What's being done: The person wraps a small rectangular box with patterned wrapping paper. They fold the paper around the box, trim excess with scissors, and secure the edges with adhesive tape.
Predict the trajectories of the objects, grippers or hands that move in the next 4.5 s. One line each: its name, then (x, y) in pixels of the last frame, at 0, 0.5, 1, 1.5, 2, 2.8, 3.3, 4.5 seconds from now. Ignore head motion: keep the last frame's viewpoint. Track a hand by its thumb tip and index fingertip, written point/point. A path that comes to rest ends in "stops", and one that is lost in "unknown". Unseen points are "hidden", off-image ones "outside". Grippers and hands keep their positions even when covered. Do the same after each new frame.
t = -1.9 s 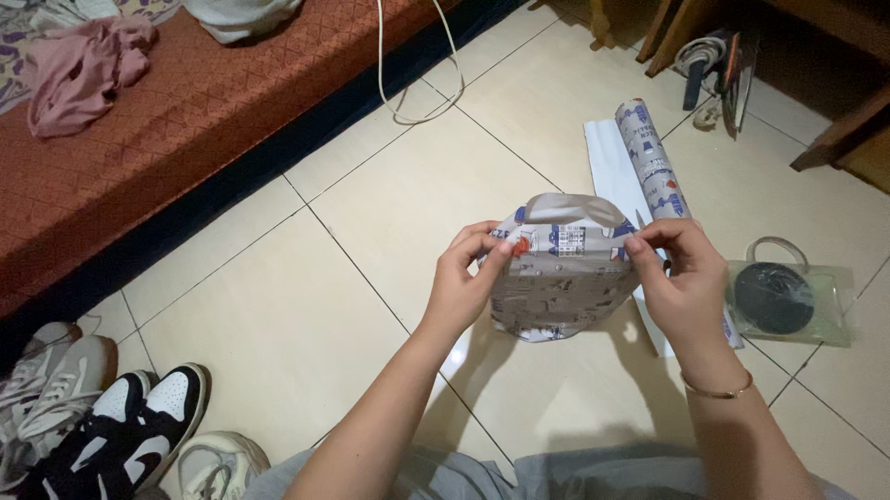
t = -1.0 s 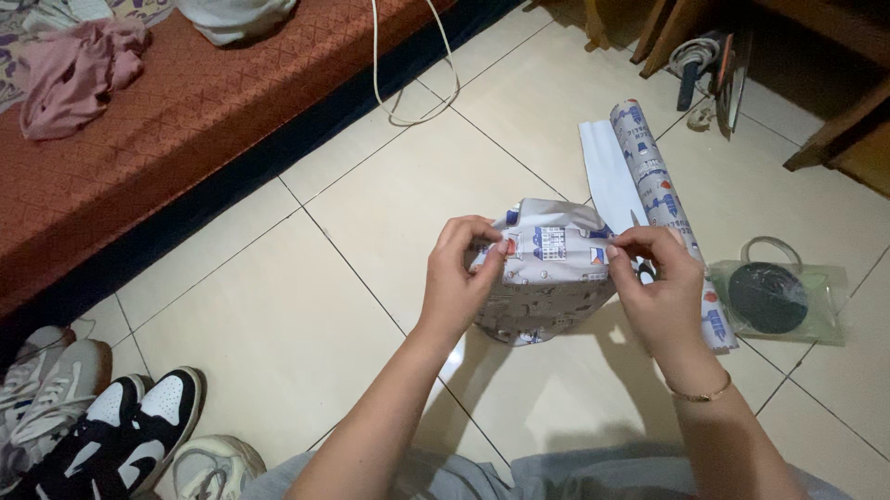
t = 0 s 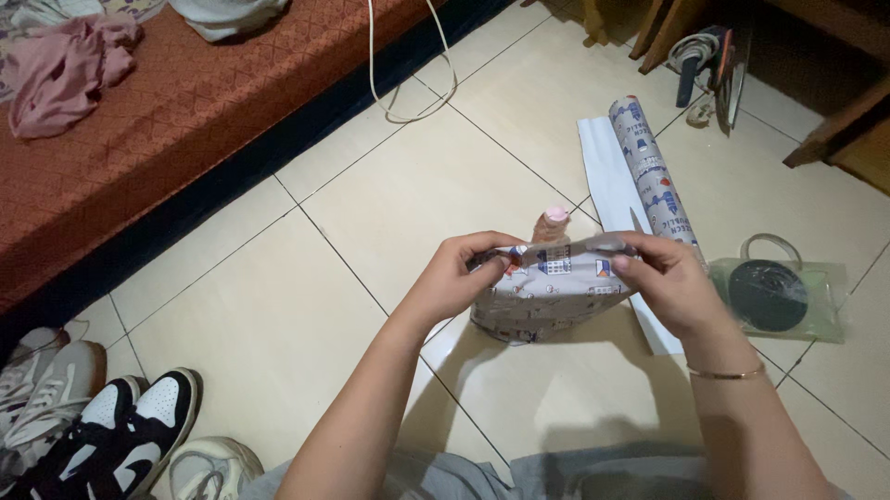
box wrapped in patterned paper: (548, 287) (548, 293) (549, 290) (546, 276) (483, 342) (533, 276) (545, 282) (546, 293)
left hand: (504, 263)/(526, 250) (498, 258)/(525, 245) (517, 289)/(526, 269) (474, 282)/(450, 215) (464, 272)/(470, 229) (474, 309)/(477, 283) (496, 293)/(488, 242) (485, 287)/(473, 279)
right hand: (613, 262)/(600, 244) (623, 265)/(603, 253) (627, 268)/(603, 265) (622, 267)/(627, 234) (584, 286)/(567, 276) (600, 281)/(593, 278) (602, 278)/(606, 246) (638, 273)/(637, 262)

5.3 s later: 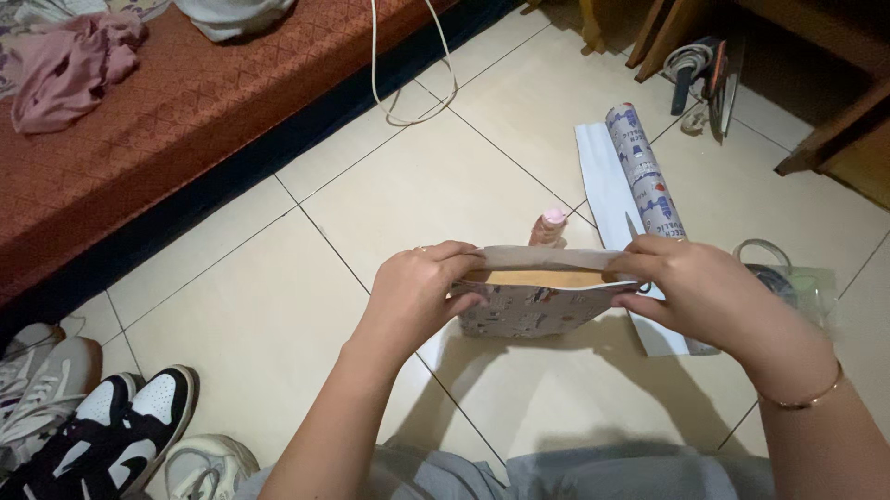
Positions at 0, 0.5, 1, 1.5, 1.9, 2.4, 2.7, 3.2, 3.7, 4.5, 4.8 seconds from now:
box wrapped in patterned paper: (542, 293) (543, 298) (539, 284) (542, 273) (543, 274) (540, 273) (538, 279) (541, 286) (543, 280) (539, 267) (542, 268)
left hand: (480, 300)/(478, 267) (466, 310)/(455, 294) (466, 280)/(436, 233) (474, 280)/(459, 252) (480, 287)/(467, 240) (463, 287)/(489, 258) (482, 280)/(456, 266) (482, 284)/(456, 273) (476, 295)/(461, 260) (486, 283)/(488, 243) (475, 298)/(497, 272)
right hand: (612, 309)/(609, 271) (632, 319)/(621, 292) (625, 289)/(619, 254) (611, 294)/(626, 264) (630, 288)/(629, 259) (642, 277)/(630, 264) (651, 277)/(642, 264) (644, 283)/(631, 271) (650, 275)/(624, 266) (608, 287)/(609, 253) (605, 290)/(627, 253)

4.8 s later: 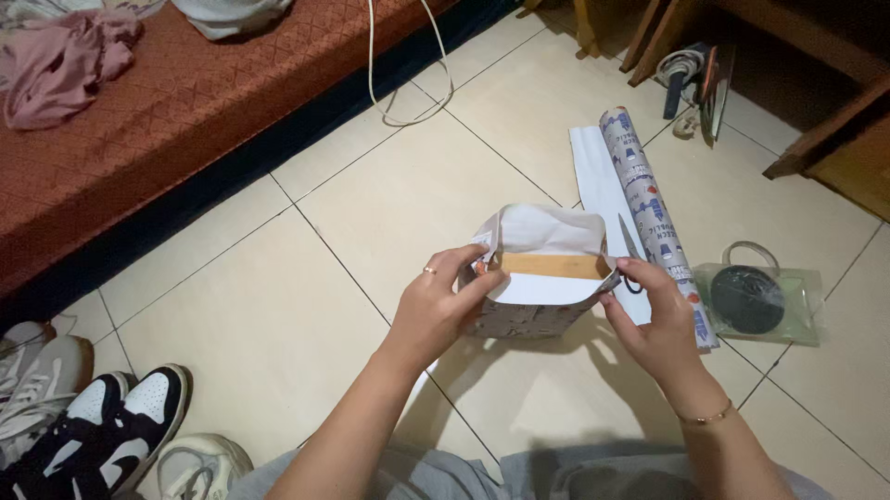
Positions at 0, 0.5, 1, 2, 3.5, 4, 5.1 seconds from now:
box wrapped in patterned paper: (541, 274) (537, 276) (536, 274) (543, 279) (534, 274) (530, 291) (534, 293)
left hand: (474, 303)/(497, 277) (493, 295)/(487, 277) (488, 302)/(491, 275) (523, 252)/(522, 245) (598, 294)/(611, 284) (586, 267)/(582, 261) (498, 308)/(484, 301)
right hand: (603, 296)/(624, 260) (604, 293)/(614, 268) (600, 293)/(606, 264) (596, 293)/(598, 266) (595, 302)/(598, 283) (591, 303)/(594, 286) (582, 303)/(585, 298)

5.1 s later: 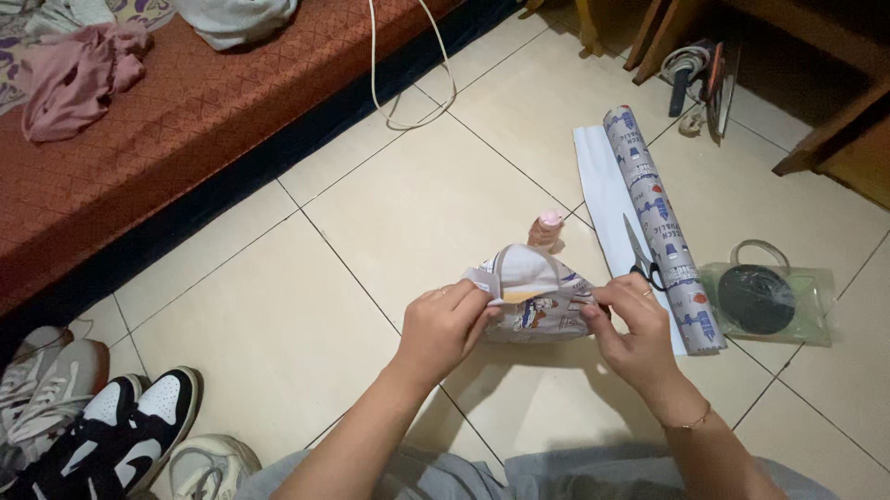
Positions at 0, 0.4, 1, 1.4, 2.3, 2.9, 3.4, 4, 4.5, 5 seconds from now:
box wrapped in patterned paper: (534, 296) (535, 298) (528, 289) (532, 282) (469, 245) (481, 246) (507, 237) (501, 224) (501, 235) (504, 250)
left hand: (498, 310)/(484, 304) (500, 293)/(485, 290) (496, 303)/(464, 250) (485, 325)/(481, 273) (404, 257)/(413, 245) (407, 255)/(430, 243) (457, 266)/(449, 244) (485, 284)/(472, 251) (408, 238)/(380, 208) (420, 252)/(374, 210)
right hand: (583, 305)/(586, 301) (579, 300)/(584, 296) (593, 299)/(596, 269) (577, 319)/(584, 270) (589, 299)/(570, 285) (574, 306)/(567, 287) (586, 295)/(572, 276) (576, 302)/(566, 279) (588, 300)/(576, 277) (596, 301)/(582, 280)

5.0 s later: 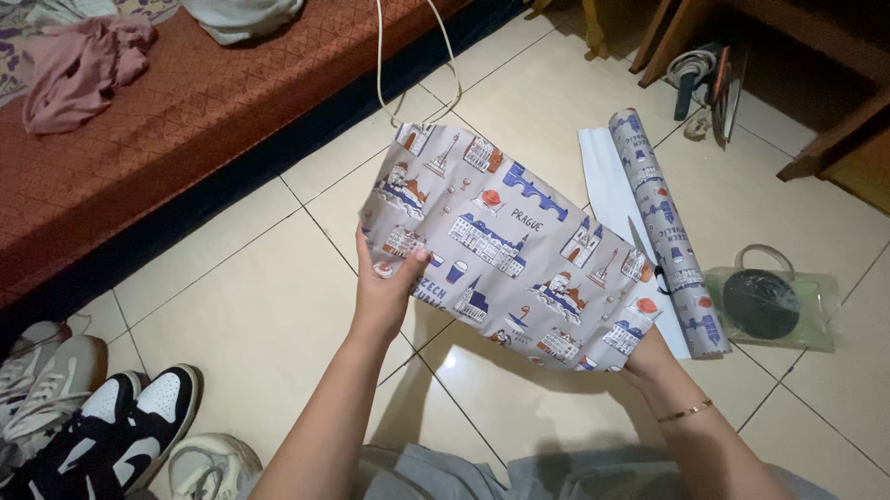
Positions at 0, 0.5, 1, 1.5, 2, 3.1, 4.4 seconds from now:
box wrapped in patterned paper: (506, 250) (491, 248) (486, 246) (501, 255) (535, 283) (531, 313) (537, 312)
left hand: (422, 250)/(377, 209) (409, 248)/(372, 218) (403, 240)/(396, 219) (459, 289)/(446, 243) (490, 320)/(473, 241) (489, 319)/(490, 292) (478, 303)/(475, 299)
right hand: (598, 302)/(584, 281) (571, 315)/(562, 292) (597, 302)/(571, 291) (585, 308)/(598, 267) (584, 320)/(595, 274) (574, 333)/(575, 288) (613, 278)/(599, 272)

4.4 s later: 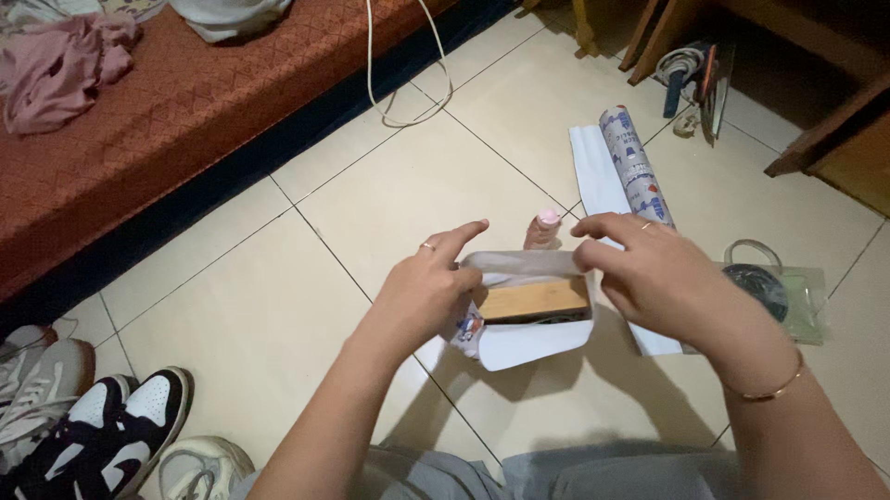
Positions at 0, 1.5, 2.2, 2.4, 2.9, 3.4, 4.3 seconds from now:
box wrapped in patterned paper: (527, 307) (528, 290) (529, 290) (528, 292) (531, 288) stops
left hand: (469, 299)/(466, 295) (466, 296)/(465, 238) (462, 274)/(465, 251) (461, 270)/(466, 250) (460, 256)/(461, 253) (458, 249)/(464, 238) (456, 262)/(455, 248)
right hand: (602, 272)/(588, 266) (608, 303)/(605, 276) (600, 291)/(596, 265) (598, 280)/(592, 268) (611, 276)/(603, 271) (610, 281)/(604, 270) (619, 275)/(613, 264)

